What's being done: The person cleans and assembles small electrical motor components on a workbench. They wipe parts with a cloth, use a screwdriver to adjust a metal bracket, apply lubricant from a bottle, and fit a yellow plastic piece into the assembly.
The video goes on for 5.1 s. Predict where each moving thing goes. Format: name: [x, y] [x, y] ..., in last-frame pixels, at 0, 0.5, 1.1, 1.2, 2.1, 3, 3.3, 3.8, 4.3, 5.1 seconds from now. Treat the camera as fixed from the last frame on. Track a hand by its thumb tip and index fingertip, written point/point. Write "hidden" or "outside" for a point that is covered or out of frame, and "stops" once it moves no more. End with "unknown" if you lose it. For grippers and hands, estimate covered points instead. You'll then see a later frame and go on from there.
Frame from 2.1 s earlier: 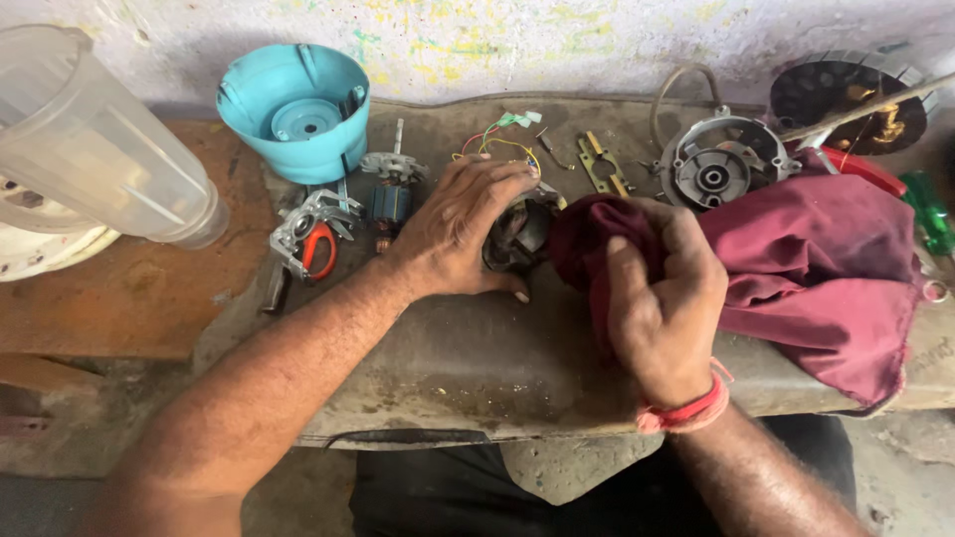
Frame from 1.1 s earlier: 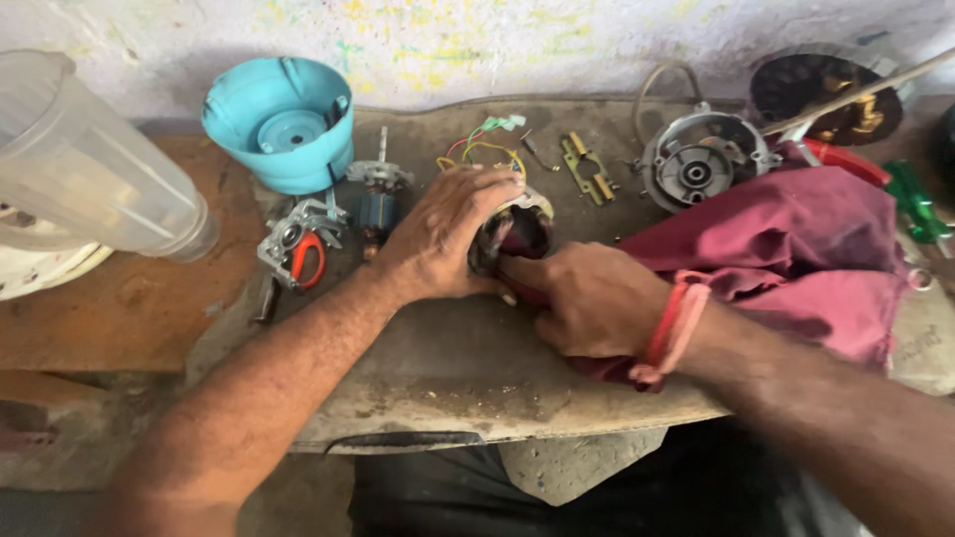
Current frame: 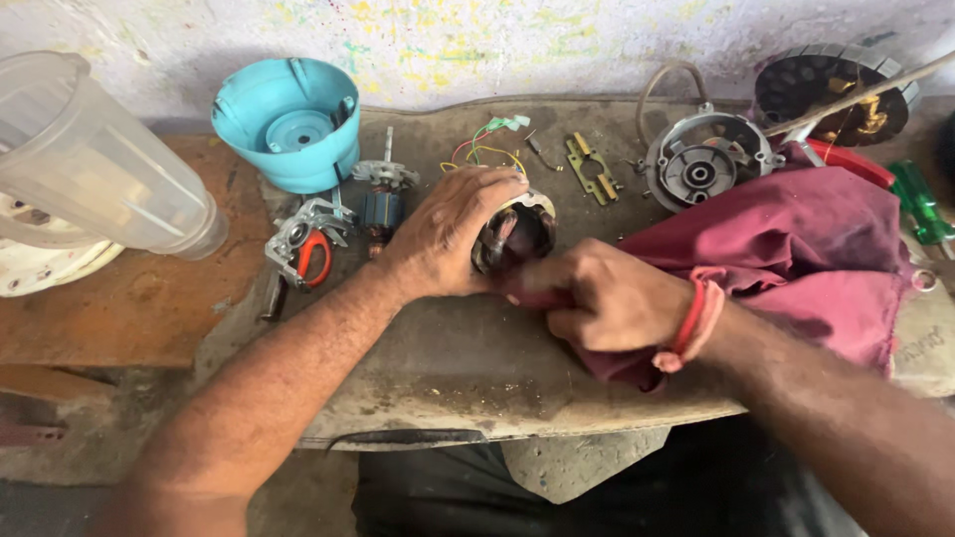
maroon cloth: [761, 265] [737, 274] [743, 272] [742, 271] [736, 266] [744, 268] [740, 269] [752, 266] [746, 270] [742, 271]
left hand: [513, 292]/[519, 188] [511, 263]/[519, 181] [509, 268]/[527, 186] [514, 272]/[528, 186] [515, 278]/[509, 154] [517, 286]/[505, 150] [519, 284]/[506, 152] [520, 286]/[498, 146] [505, 268]/[496, 141] [503, 268]/[493, 142]
right hand: [564, 320]/[523, 302] [534, 279]/[537, 277] [509, 282]/[496, 243] [519, 280]/[510, 239] [528, 274]/[560, 194] [557, 234]/[545, 200] [548, 234]/[531, 212] [626, 208]/[622, 197] [524, 313]/[520, 283] [551, 321]/[525, 280]

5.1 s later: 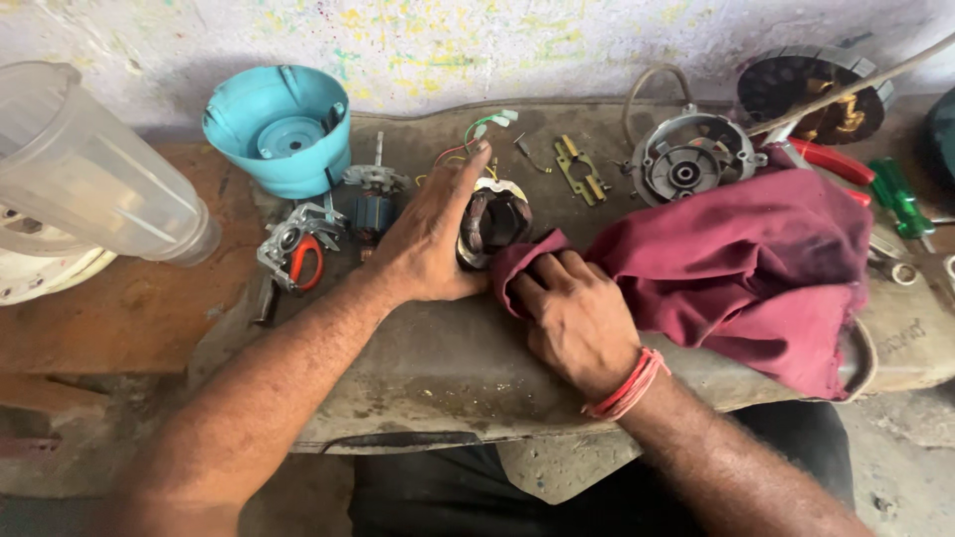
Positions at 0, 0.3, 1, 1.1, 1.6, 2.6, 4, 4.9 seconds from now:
maroon cloth: [724, 268] [715, 272] [722, 272] [725, 270] [730, 265] [796, 247] [779, 262] [775, 259]
motor stator with coloured wires: [494, 224] [494, 223] [495, 225] [492, 226] [492, 235] [498, 227] [531, 231] [518, 227]
left hand: [492, 269]/[478, 147] [493, 270]/[478, 149] [495, 270]/[482, 149] [493, 270]/[485, 151] [485, 275]/[503, 180] [495, 272]/[491, 158] [493, 293]/[465, 218] [529, 284]/[503, 130]
right hand: [539, 321]/[514, 280] [500, 310]/[501, 285] [556, 317]/[539, 276] [568, 291]/[561, 274] [542, 258]/[510, 229] [831, 186]/[867, 166] [826, 204]/[850, 192] [826, 205]/[844, 200]

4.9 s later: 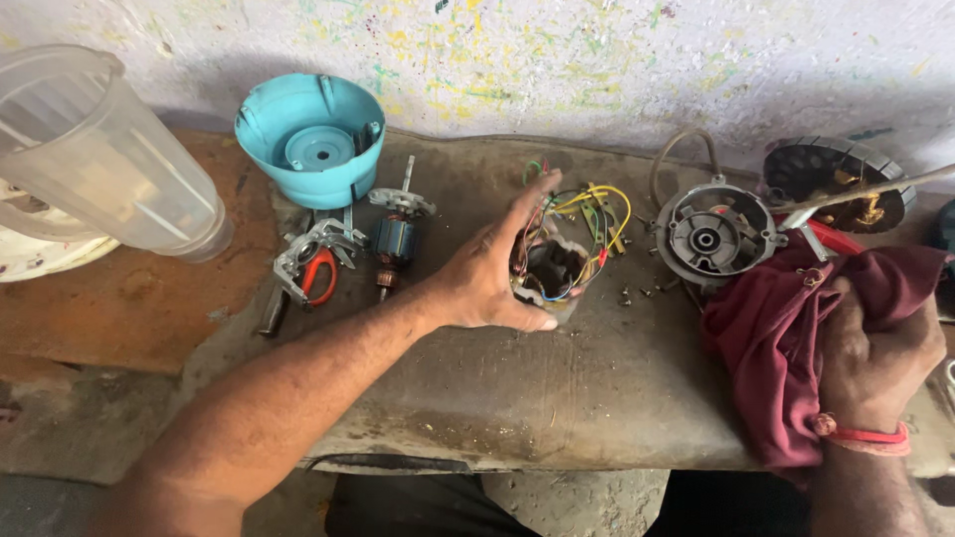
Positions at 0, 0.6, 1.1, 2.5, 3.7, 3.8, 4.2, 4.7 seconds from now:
maroon cloth: [791, 331] [779, 308] [790, 301] [831, 271] stops
left hand: [551, 325]/[549, 171] [560, 300]/[529, 158] [510, 217]/[490, 143] [487, 197]/[478, 138] [527, 233]/[513, 185] [527, 236]/[513, 183] [504, 218]/[502, 199] [559, 207]/[547, 180]
right hand: [847, 286]/[865, 284] [799, 263]/[841, 240] [813, 209]/[889, 213] [592, 198]/[595, 179] [612, 170]/[620, 166] [641, 155]/[646, 133] [632, 167]/[642, 162] [649, 168]/[650, 125]

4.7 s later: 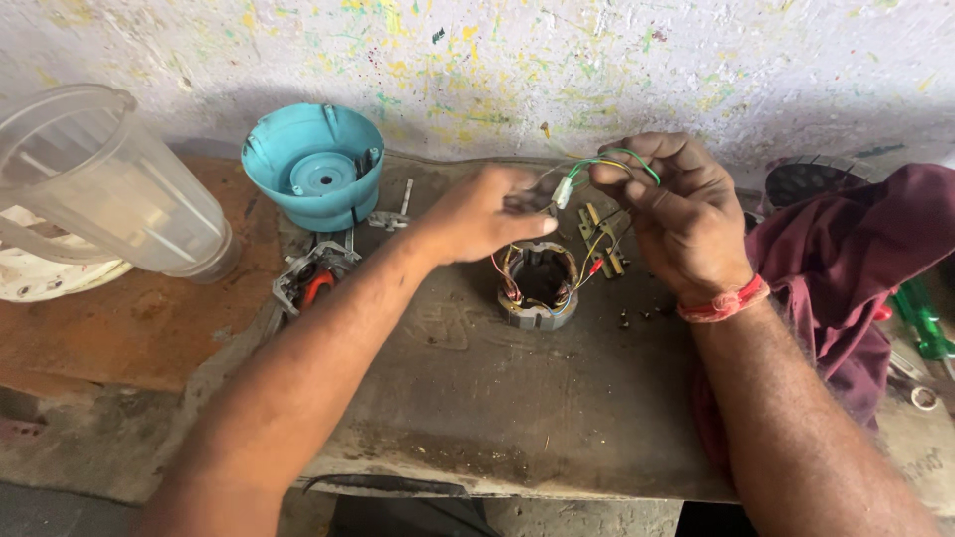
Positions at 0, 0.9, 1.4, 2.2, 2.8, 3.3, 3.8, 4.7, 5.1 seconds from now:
motor stator with coloured wires: [537, 283] [543, 284] [545, 293] [575, 276] [537, 285] stops
silver metal motor bracket: [310, 270] [310, 270] [310, 270] [310, 270] [310, 270] [310, 259] [402, 223] [557, 182] [534, 171]
left hand: [549, 227]/[539, 201] [532, 194]/[517, 169] [543, 334]/[542, 295] [614, 283]/[629, 257] [408, 224]/[402, 191] [305, 271]/[284, 240] [387, 225]/[397, 201] [540, 169]/[556, 167] [518, 164]/[526, 150]
right hand: [635, 189]/[633, 147] [609, 193]/[640, 152] [599, 185]/[639, 137] [615, 183]/[639, 143] [639, 164]/[653, 141] [634, 164]/[652, 139] [636, 162]/[646, 136] [648, 171]/[632, 159] [634, 192]/[639, 181]

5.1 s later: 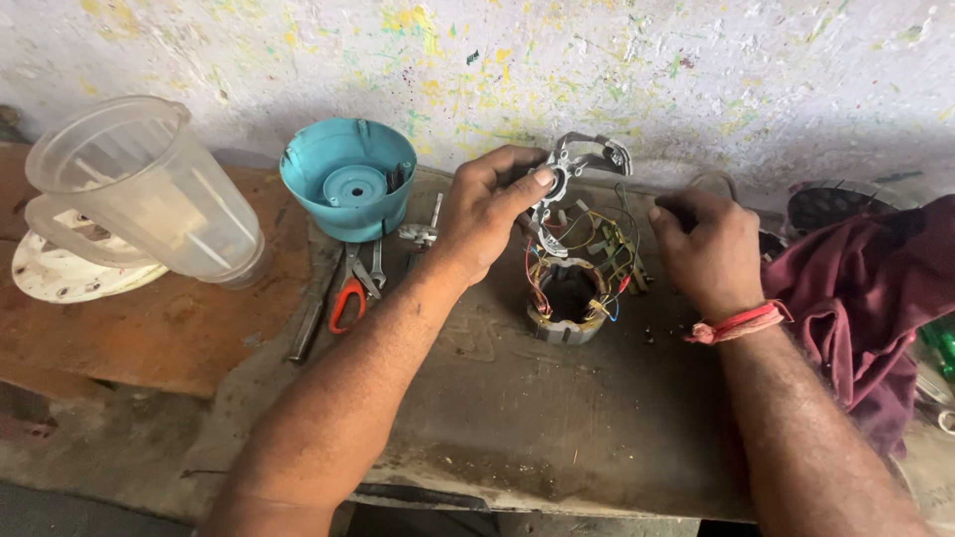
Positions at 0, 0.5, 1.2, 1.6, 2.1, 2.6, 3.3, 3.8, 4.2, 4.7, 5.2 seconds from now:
silver metal motor bracket: [564, 185] [552, 169] [553, 190] [551, 187] [555, 191] [549, 180] [556, 199] [556, 199] [549, 196] stops
green-handled screwdriver: [944, 346] [944, 346] [949, 344] [919, 296] [819, 140] [692, 250] [622, 272] [634, 264] [622, 284] [644, 260] [676, 250]
left hand: [548, 178]/[553, 165] [536, 171]/[527, 152] [536, 173]/[546, 165] [527, 174]/[538, 168] [534, 179]/[549, 160] [515, 182]/[536, 175] [527, 180]/[543, 188] [530, 182]/[542, 184] [521, 174]/[529, 192] [526, 170]/[528, 193] [526, 174]/[543, 162]
right hand: [656, 206]/[661, 196] [952, 158]/[954, 148] [929, 362]/outside outside [754, 156]/[737, 150] [631, 240]/[612, 223] [580, 261]/[580, 225] [588, 235]/[590, 219] [566, 276]/[567, 244] [577, 257]/[579, 227] [610, 227]/[608, 218]

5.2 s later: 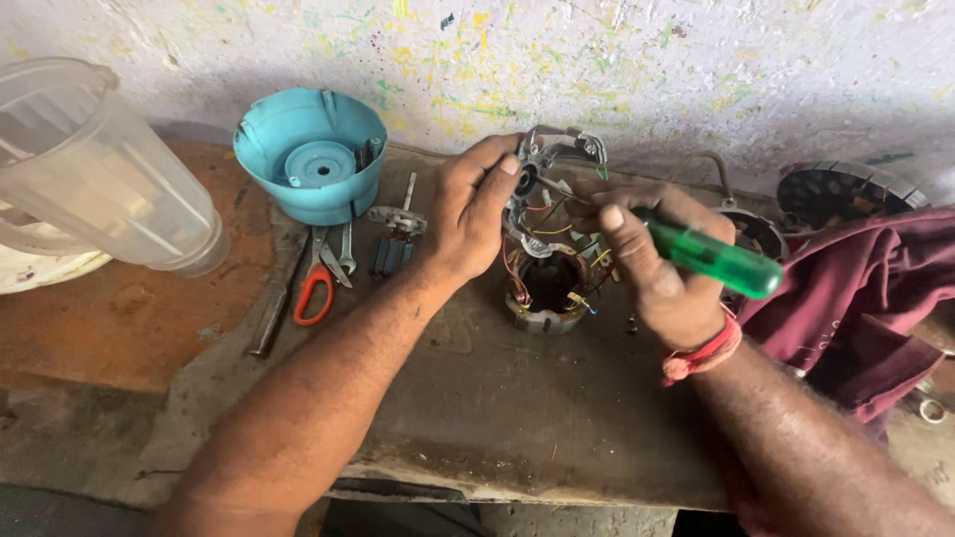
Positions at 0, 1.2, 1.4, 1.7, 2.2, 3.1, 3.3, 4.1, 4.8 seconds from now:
silver metal motor bracket: [542, 180] [541, 182] [541, 184] [552, 186] [558, 181] [554, 194] [552, 201] [562, 210] [570, 201]
green-handled screwdriver: [671, 242] [659, 252] [640, 278] [673, 236] [673, 254] [633, 303] [614, 329] [706, 225] [700, 253]
left hand: [512, 159]/[530, 145] [513, 164]/[538, 140] [518, 166]/[547, 143] [522, 178]/[548, 142] [533, 175]/[548, 138] [510, 154]/[541, 152] [526, 164]/[547, 144] [544, 199]/[580, 142] [552, 189]/[588, 143]
right hand: [602, 216]/[599, 207] [579, 243]/[601, 208] [578, 251]/[596, 233] [614, 213]/[613, 210] [592, 214]/[602, 211] [590, 245]/[578, 242] [585, 285]/[563, 254] [618, 205]/[624, 213] [612, 226]/[621, 220]

